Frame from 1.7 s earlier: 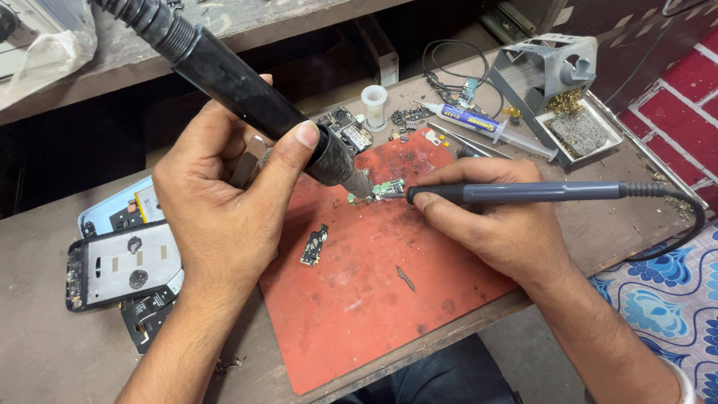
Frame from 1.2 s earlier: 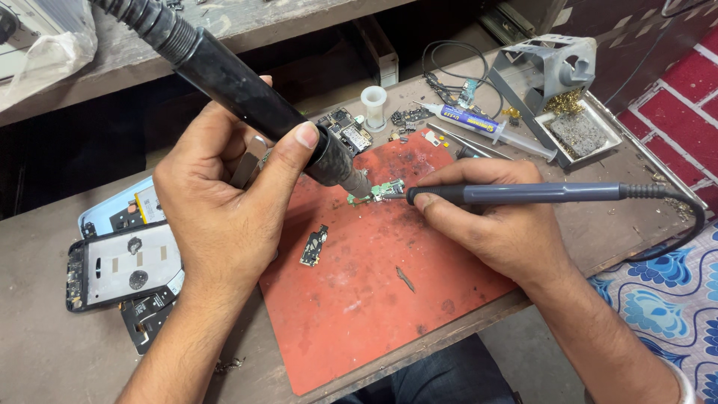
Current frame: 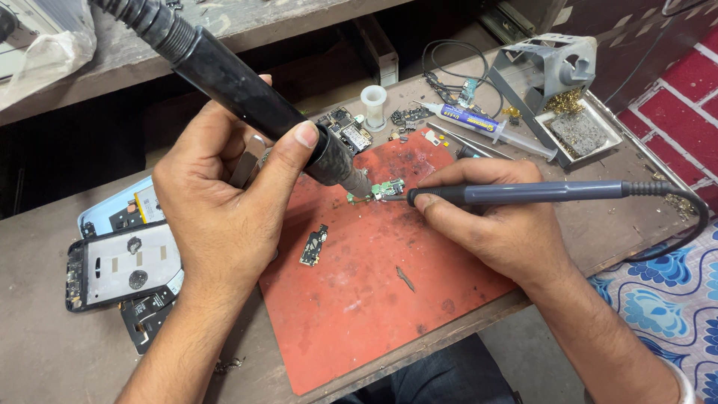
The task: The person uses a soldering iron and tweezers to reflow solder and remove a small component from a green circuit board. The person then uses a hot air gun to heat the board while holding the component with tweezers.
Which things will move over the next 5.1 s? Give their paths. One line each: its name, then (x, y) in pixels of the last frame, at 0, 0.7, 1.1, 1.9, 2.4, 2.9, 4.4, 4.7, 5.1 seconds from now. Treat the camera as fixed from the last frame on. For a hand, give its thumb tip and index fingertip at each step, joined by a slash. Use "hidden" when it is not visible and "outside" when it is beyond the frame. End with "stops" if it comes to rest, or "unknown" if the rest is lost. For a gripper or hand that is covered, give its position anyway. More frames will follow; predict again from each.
black hot air gun: (260, 105) (259, 105) (258, 106) (252, 98) outside outside (420, 31) (408, 32) (282, 34)
blue-grey soldering iron: (516, 193) (517, 194) (517, 193) (573, 181) outside outside (641, 71) stops
metal tweezers: (246, 164) (245, 164) (245, 165) (224, 156) (318, 68) (388, 73) (409, 116) (433, 96) (597, 89)
left hand: (303, 129)/(267, 85) (303, 129)/(268, 87) (302, 129)/(267, 87) (291, 119)/(259, 75) (399, 23)/outside (483, 11)/outside (464, 82)/outside (460, 71)/(413, 0) (331, 53)/outside
right hand: (426, 202)/(424, 190) (423, 201)/(421, 188) (424, 200)/(421, 187) (487, 189)/(480, 169) (700, 60)/(697, 75) (644, 57)/(648, 68) (438, 136)/(469, 80) (441, 100)/(450, 94) (651, 55)/(632, 59)

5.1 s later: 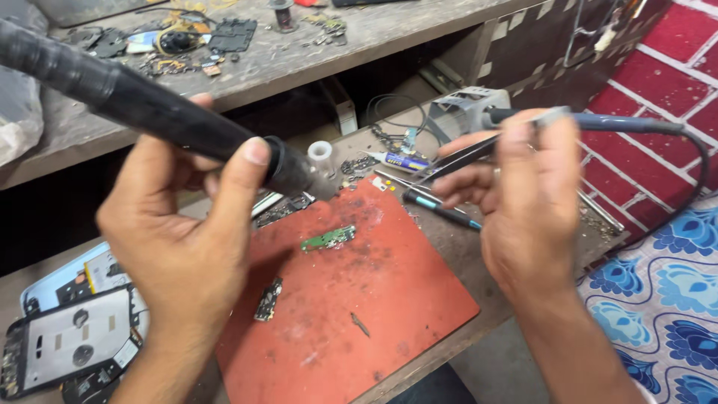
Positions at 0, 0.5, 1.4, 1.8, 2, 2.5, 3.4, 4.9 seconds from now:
black hot air gun: (206, 131) (160, 186) (178, 199) stops
metal tweezers: (485, 147) (395, 190) (379, 203) (377, 202) (375, 204) (375, 210) stops
left hand: (253, 142)/(213, 102) (208, 191)/(168, 155) (219, 205)/(184, 173) stops
right hand: (516, 121)/(505, 123) (384, 201)/(385, 183) (372, 215)/(377, 202) (371, 214)/(377, 199) (370, 217)/(376, 200) (368, 222)/(374, 210) stops

